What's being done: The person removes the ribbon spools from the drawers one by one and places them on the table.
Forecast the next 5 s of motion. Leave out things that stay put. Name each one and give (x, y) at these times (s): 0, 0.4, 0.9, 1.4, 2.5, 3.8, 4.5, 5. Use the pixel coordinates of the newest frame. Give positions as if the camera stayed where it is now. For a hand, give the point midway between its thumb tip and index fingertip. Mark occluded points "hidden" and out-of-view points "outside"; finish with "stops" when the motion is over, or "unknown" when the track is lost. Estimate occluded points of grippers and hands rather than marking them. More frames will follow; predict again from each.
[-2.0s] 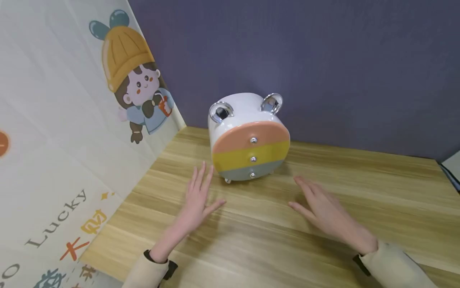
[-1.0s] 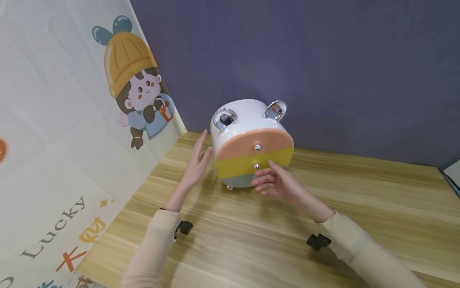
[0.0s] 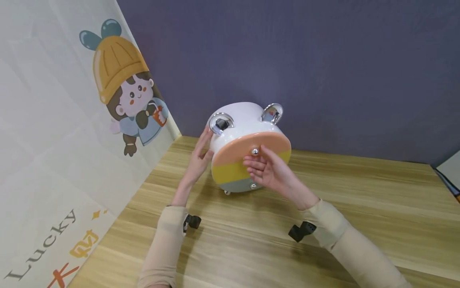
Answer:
peach-pink drawer with silver knob: (252, 147) (252, 147) (252, 149) (254, 153) (258, 161) (257, 171) stops
right hand: (256, 151) (256, 149) (256, 151) (259, 157) (265, 174) (265, 196) (300, 175) (278, 153)

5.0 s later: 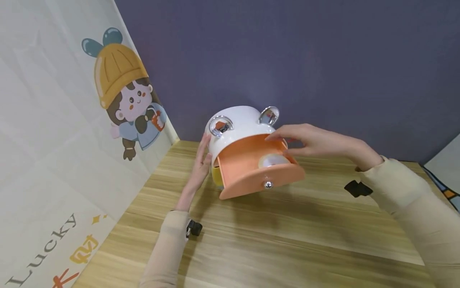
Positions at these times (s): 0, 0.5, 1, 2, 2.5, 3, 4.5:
cream ribbon spool: (274, 162) (274, 162) (263, 163) (260, 161) (266, 156) (288, 146) (323, 171)
right hand: (278, 149) (272, 160) (269, 163) (265, 162) (268, 158) (289, 146) (325, 172)

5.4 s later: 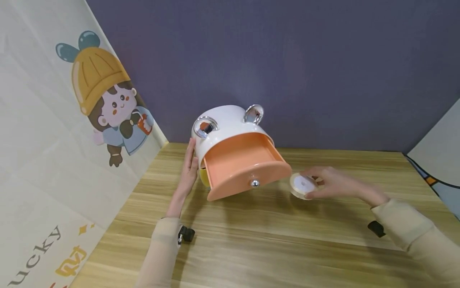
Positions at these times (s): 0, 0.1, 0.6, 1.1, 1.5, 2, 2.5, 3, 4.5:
cream ribbon spool: (303, 186) (302, 187) (300, 192) (299, 195) (298, 199) (299, 200) (299, 201) hidden hidden
right hand: (306, 187) (306, 188) (303, 193) (302, 197) (301, 201) (302, 203) (299, 201) (274, 202) (251, 178)

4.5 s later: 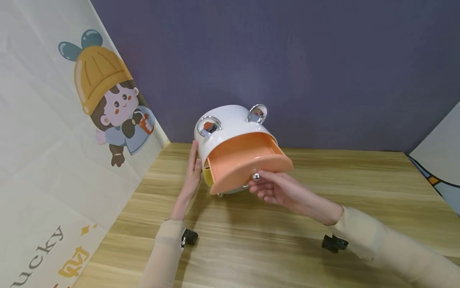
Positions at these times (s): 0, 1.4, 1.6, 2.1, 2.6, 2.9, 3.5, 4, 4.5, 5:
peach-pink drawer with silver knob: (249, 164) (241, 150) stops
yellow drawer with silver knob: (208, 177) (208, 177) (208, 177) (208, 177) (208, 177) (208, 177) (242, 168) (242, 168) (243, 170) (244, 171)
right hand: (256, 177) (244, 155) (244, 154) (245, 153) (251, 168) (250, 175) (245, 173) (246, 172) (247, 174) (248, 177)

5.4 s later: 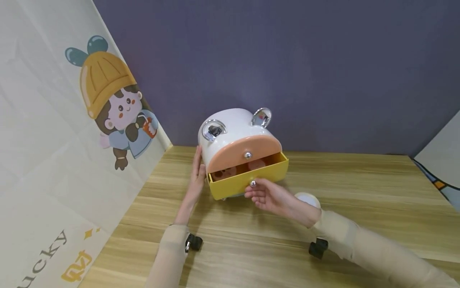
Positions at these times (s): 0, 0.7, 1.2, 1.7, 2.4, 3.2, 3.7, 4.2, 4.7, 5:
yellow drawer with silver knob: (248, 176) (250, 181) (253, 183) (255, 186) (258, 189) (261, 191) stops
white spool with brown ribbon: (225, 173) (225, 173) (225, 173) (225, 173) (225, 173) (225, 173) (225, 173) (225, 173) (225, 173) (224, 200)
right hand: (254, 184) (257, 192) (259, 197) (261, 202) (264, 209) (268, 214) (267, 237) (240, 195) (231, 191) (232, 194)

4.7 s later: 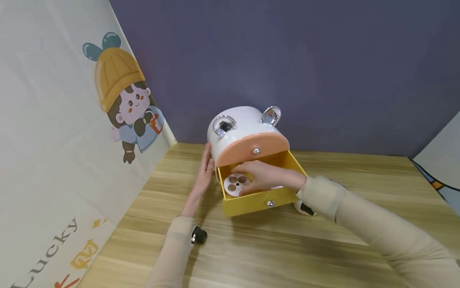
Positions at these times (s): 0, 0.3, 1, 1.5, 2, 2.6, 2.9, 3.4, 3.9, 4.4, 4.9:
white spool with brown ribbon: (237, 185) (237, 185) (237, 185) (239, 183) (241, 179) (258, 172) (278, 176) (314, 173) (345, 167) (356, 184) (355, 201)
right hand: (237, 185) (237, 188) (237, 188) (240, 188) (243, 188) (254, 178) (270, 179) (303, 173) (338, 169) (352, 187) (351, 206)

